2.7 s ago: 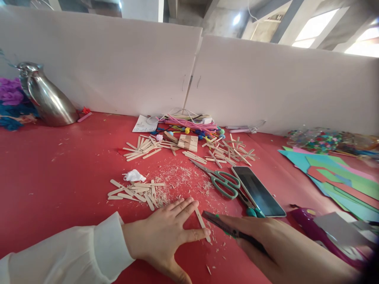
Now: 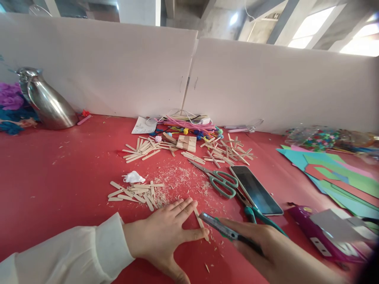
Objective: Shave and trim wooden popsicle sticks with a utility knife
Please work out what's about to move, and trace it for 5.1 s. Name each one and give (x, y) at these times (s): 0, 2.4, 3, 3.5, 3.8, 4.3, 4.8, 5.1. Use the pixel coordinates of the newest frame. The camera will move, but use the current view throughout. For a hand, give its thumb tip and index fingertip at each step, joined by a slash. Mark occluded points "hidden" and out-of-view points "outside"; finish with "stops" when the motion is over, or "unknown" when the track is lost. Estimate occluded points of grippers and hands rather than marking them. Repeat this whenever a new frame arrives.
green and black utility knife: (233, 234) (225, 228) (237, 240) (233, 237) (235, 240) (239, 237) (235, 236) (233, 235)
right hand: (236, 239)/(213, 225) (227, 227)/(210, 230) (231, 241)/(213, 226) (231, 239)/(206, 219) (229, 239)/(212, 221) (232, 243)/(215, 218) (233, 242)/(209, 217) (234, 240)/(207, 216)

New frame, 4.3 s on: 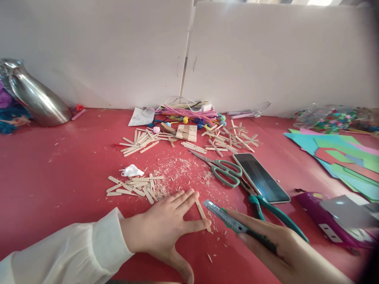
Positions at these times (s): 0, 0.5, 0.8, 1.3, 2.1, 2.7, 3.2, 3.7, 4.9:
green and black utility knife: (242, 228) (238, 228) (236, 227) (236, 222) (237, 229) (238, 230) (237, 230) (234, 225) (235, 229)
right hand: (235, 235)/(217, 209) (235, 234)/(210, 209) (236, 232)/(207, 209) (232, 227)/(211, 215) (238, 230)/(214, 210) (238, 231)/(213, 215) (239, 229)/(210, 215) (235, 222)/(209, 211) (243, 234)/(211, 215)

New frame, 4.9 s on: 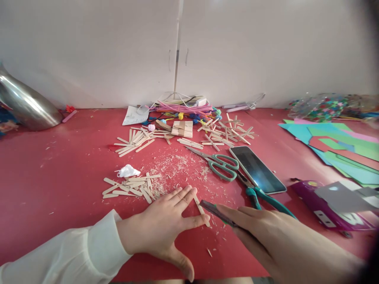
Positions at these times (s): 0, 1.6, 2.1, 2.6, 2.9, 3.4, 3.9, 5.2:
green and black utility knife: (233, 223) hidden hidden hidden (235, 217) (232, 222) (226, 221) (223, 215)

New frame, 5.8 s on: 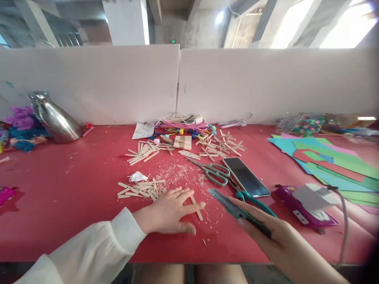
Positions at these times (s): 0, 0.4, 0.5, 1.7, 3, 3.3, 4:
green and black utility knife: (240, 214) (248, 221) (239, 199) (201, 170) (199, 192) (199, 189) (199, 181)
wooden popsicle stick: (196, 207) (196, 208) (194, 181) (184, 170) (177, 182) (175, 180) (177, 164)
left hand: (195, 230)/(202, 204) (188, 203)/(188, 204) (190, 190)/(189, 189) (182, 162)/(182, 170) (175, 168)/(175, 175) (174, 165)/(174, 173) (182, 166)/(186, 165)
right hand: (238, 222)/(225, 199) (248, 230)/(235, 205) (244, 209)/(233, 190) (194, 173)/(193, 172) (202, 195)/(187, 182) unknown

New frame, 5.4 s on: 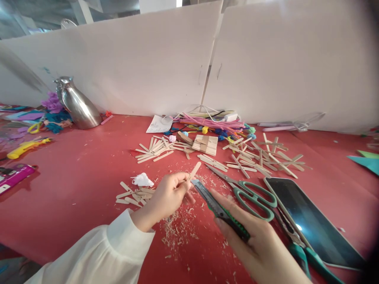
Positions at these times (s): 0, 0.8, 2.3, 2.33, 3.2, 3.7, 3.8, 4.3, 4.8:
green and black utility knife: (221, 211) (242, 194) (234, 197) (234, 197) (235, 194) (235, 196) (235, 196) (230, 200) (236, 204)
wooden popsicle stick: (192, 174) (214, 195) (212, 194) (211, 194) (220, 194) (222, 199) (222, 199) hidden hidden
left hand: (194, 181)/(195, 190) (208, 197)/(208, 206) (213, 207)/(217, 209) (212, 207)/(217, 208) (211, 213)/(220, 191) (214, 216)/(221, 197) (215, 216)/(221, 197) (208, 217)/(219, 203) (220, 223)/(227, 224)
right hand: (220, 218)/(210, 192) (227, 195)/(232, 204) (219, 204)/(224, 204) (219, 204)/(223, 205) (223, 203)/(224, 200) (227, 211)/(230, 209) (228, 212)/(230, 209) (227, 213)/(230, 214) (233, 218)/(242, 224)

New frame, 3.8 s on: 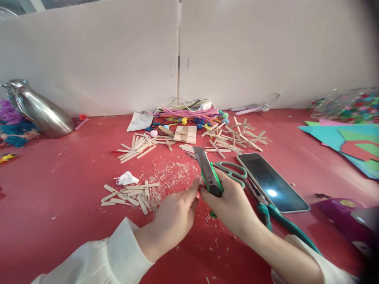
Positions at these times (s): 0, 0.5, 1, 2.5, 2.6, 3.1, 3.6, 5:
green and black utility knife: (209, 177) (206, 181) (209, 183) (222, 171) stops
left hand: (195, 198)/(200, 181) (190, 200)/(199, 186) (199, 203)/(206, 203) (191, 186)/(187, 194) (190, 188)/(186, 194) (189, 190)/(187, 194) (192, 183)/(184, 196) (191, 188)/(185, 195)
right hand: (204, 191)/(206, 188) (205, 193)/(207, 193) (209, 196)/(215, 198) (201, 180)/(203, 183) stops

